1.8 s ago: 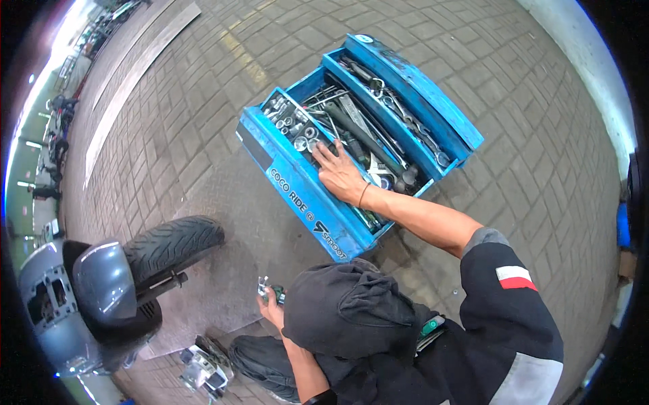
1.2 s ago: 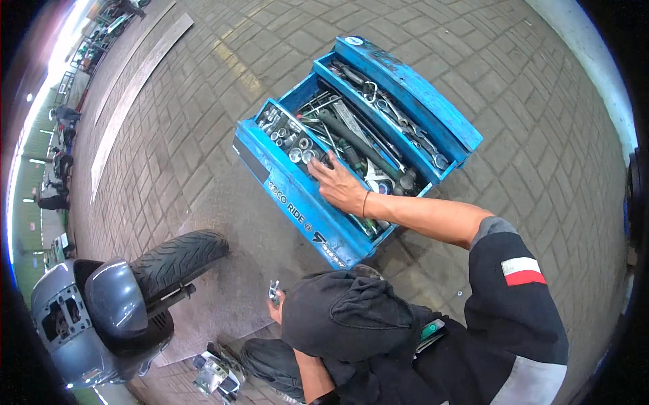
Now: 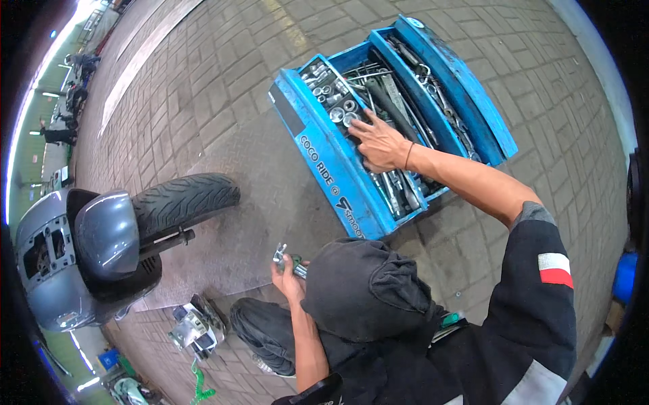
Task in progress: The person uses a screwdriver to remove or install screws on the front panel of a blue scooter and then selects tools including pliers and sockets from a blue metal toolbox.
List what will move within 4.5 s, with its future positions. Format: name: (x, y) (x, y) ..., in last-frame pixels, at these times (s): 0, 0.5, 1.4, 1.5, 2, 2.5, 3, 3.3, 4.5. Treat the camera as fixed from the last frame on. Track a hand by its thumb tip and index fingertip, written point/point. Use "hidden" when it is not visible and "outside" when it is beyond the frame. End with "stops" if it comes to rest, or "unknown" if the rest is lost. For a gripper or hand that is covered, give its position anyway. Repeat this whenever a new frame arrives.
hex key set in green holder: (289, 262) (300, 262) (302, 261) (305, 259) (302, 261) (299, 260) (301, 259) (292, 263) (217, 247)
left hand: (285, 254)/(282, 254) (289, 248)/(286, 247) (292, 245)/(289, 245) (293, 244)/(290, 245) (289, 245)/(285, 245) (288, 244)/(287, 242) (283, 244)/(292, 240) (275, 248)/(285, 241) (237, 239)/(191, 215)
right hand: (369, 155)/(367, 147) (373, 155)/(372, 149) (371, 156)/(373, 152) (372, 156)/(373, 154) (370, 150)/(369, 150) (387, 137)/(388, 129) (369, 177)/(363, 168) (380, 166)/(374, 163) (273, 247)/(204, 232)

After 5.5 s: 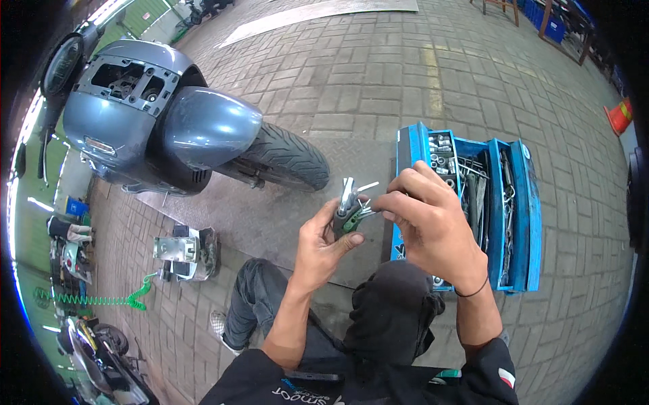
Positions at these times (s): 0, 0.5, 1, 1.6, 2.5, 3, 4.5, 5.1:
hex key set in green holder: (351, 213) (360, 231) (362, 229) (429, 195) hidden hidden (476, 207) (476, 207)
left hand: (366, 237)/(355, 197) (375, 244)/(371, 213) (379, 236)/(376, 204) (429, 201)/(429, 181) (397, 177)/(420, 179) (321, 230)/(336, 229) (395, 242)/(382, 211) (403, 240)/(390, 212)
right hand: (403, 218)/(386, 202) (372, 222)/(355, 189) (367, 256)/(359, 199) (429, 229)/(446, 206) (411, 204)/(410, 177) (494, 235)/(503, 215) (501, 237)/(504, 238) (509, 243)/(511, 241)

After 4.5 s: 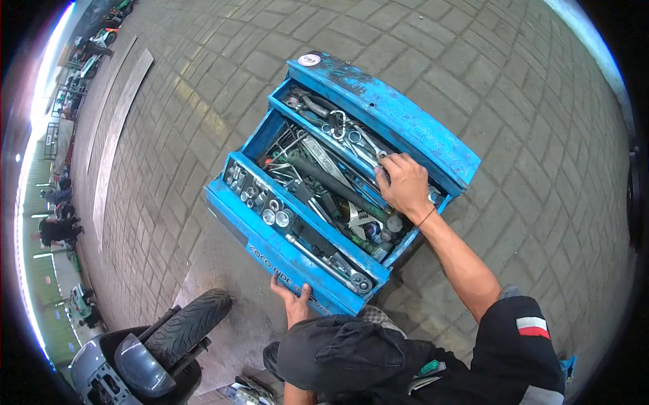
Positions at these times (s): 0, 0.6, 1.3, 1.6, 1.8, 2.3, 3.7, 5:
left hand: (308, 281)/(275, 270) (309, 279)/(277, 269) (238, 375)/(221, 364) outside outside outside (125, 364)/(113, 369) (130, 339)/(124, 337)
right hand: (381, 169)/(385, 164) (396, 163)/(395, 160) (385, 137)/(383, 125) (197, 299)/(185, 295) (188, 396)/(180, 397) (276, 374)/(263, 361) (366, 253)/(370, 235) (375, 253)/(383, 260)

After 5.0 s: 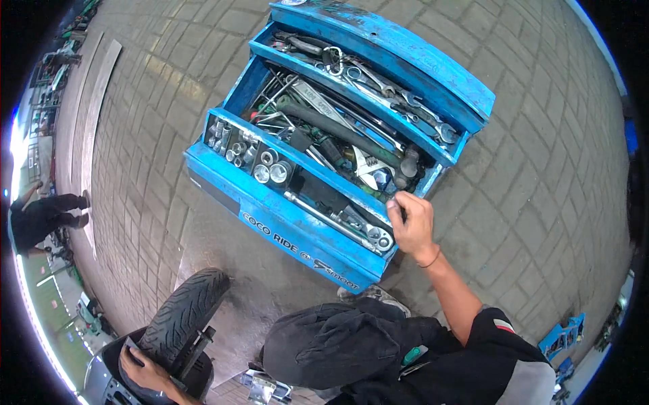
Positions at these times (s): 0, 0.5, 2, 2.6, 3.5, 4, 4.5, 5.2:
blue metal toolbox: (340, 142) (340, 142) (308, 146) (291, 210) outside stops
dark-handled hammer: (347, 136) (343, 115) hidden hidden hidden hidden hidden hidden
parts tray with metal bracket and panels: (268, 387) (268, 387) (268, 387) (268, 387) (268, 387) (273, 375) (237, 381) (232, 393)
pneumatic impact wrench: (281, 402) (281, 402) (281, 402) (281, 402) (281, 402) (281, 402) (272, 403) outside
left hand: (130, 349)/(123, 348) (124, 340)/(118, 341) (253, 399)/(245, 397) outside (281, 394)/(277, 392) outside (273, 404)/(274, 404) (300, 394)/(291, 388)
right hand: (391, 203)/(401, 210) (380, 148)/(380, 131) (280, 176)/(264, 179) (276, 215)/(276, 210) (241, 368)/(237, 364) (256, 353)/(255, 350) (228, 361)/(229, 358) (231, 361)/(229, 358)

